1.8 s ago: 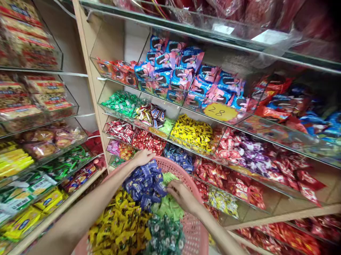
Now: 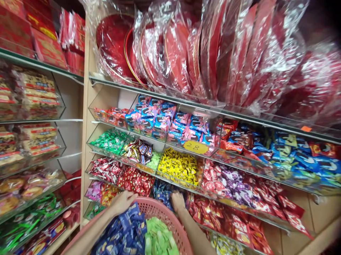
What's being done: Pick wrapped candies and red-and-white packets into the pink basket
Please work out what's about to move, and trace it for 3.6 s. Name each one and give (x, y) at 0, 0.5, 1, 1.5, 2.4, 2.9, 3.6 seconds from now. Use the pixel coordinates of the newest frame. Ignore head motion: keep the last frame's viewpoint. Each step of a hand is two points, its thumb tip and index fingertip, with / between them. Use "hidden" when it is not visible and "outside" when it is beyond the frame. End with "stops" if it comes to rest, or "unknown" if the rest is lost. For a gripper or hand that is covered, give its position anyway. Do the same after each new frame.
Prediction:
pink plastic basket: (133, 237) (134, 247) outside outside outside outside outside
blue wrapped candy: hidden hidden (189, 200) (155, 215) hidden hidden hidden
left hand: (138, 194)/(131, 203) (140, 193)/(132, 203) (143, 193)/(136, 203) (147, 195)/(140, 205) (144, 195)/(136, 206) (145, 194)/(136, 204) (146, 194)/(138, 204)
right hand: (174, 197)/(171, 198) (180, 191)/(177, 192) (188, 208)/(187, 207) (158, 215)/(156, 220) (184, 203)/(183, 204) (188, 206)/(186, 205) (188, 204)/(186, 205)

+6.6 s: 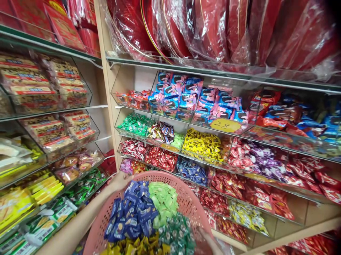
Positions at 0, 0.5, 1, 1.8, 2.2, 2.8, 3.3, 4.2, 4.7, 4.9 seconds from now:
pink plastic basket: (149, 223) (134, 214) (112, 201) (112, 195) (109, 200) (112, 197) (119, 190) stops
green wrapped candy: hidden hidden hidden hidden hidden hidden hidden hidden (135, 123) (124, 153)
left hand: (135, 176)/(125, 183) (108, 178)/(107, 184) (101, 163)/(98, 170) (116, 154)/(114, 158) (120, 156)/(117, 159) (131, 154)/(127, 161) (133, 152)/(130, 157) (132, 149)/(130, 155) stops

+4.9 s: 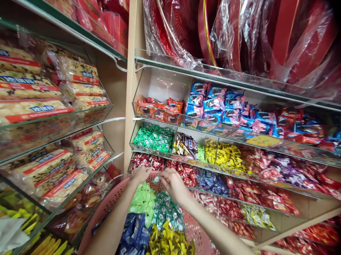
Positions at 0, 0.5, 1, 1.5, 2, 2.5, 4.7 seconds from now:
green wrapped candy: (157, 179) (163, 190) hidden hidden hidden hidden hidden
green wrapped candy: hidden hidden hidden hidden (157, 141) (160, 187) hidden
right hand: (163, 176)/(158, 176) (166, 190)/(163, 189) (167, 173)/(166, 174) (161, 144)/(157, 145) (161, 142)/(158, 143) (164, 188)/(161, 189) unknown

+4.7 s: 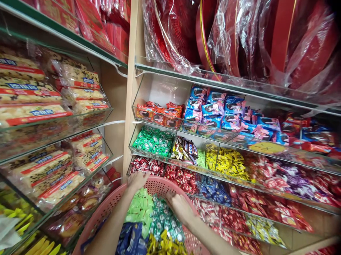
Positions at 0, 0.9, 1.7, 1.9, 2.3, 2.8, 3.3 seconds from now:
pink plastic basket: (143, 228) (143, 214) (143, 213) (143, 216) (142, 219) (142, 221) (143, 217)
green wrapped candy: hidden (158, 143) (161, 168) (163, 172) (169, 200) hidden hidden

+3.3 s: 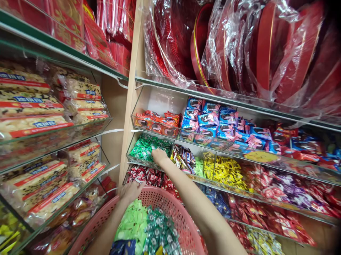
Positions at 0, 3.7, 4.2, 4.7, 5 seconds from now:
pink plastic basket: (139, 232) (167, 250) (160, 246) (154, 230) (154, 225)
left hand: (144, 183)/(139, 190) (144, 200)/(135, 206) (153, 183)/(147, 190) (156, 181)/(146, 190) (157, 181)/(149, 189)
right hand: (156, 156)/(153, 156) (199, 201)/(194, 201) (179, 192)/(177, 199) (166, 190)/(170, 188) (160, 165)/(159, 167)

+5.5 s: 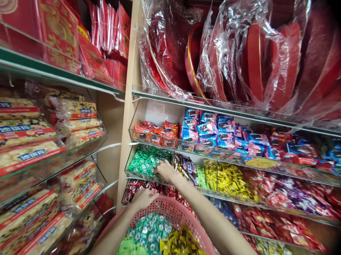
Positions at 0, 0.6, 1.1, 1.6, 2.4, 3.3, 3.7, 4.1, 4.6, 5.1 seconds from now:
pink plastic basket: (157, 237) (158, 241) (158, 249) (157, 252) (156, 254) (156, 254) outside outside outside outside
green wrapped candy: hidden hidden (156, 171) (161, 189) hidden hidden hidden hidden hidden hidden
green wrapped candy: hidden hidden hidden hidden hidden hidden (158, 168) (159, 173) (163, 177) (164, 210)
right hand: (158, 173)/(157, 177) (159, 175)/(156, 177) (157, 169)/(157, 172) (164, 192)/(164, 193) unknown

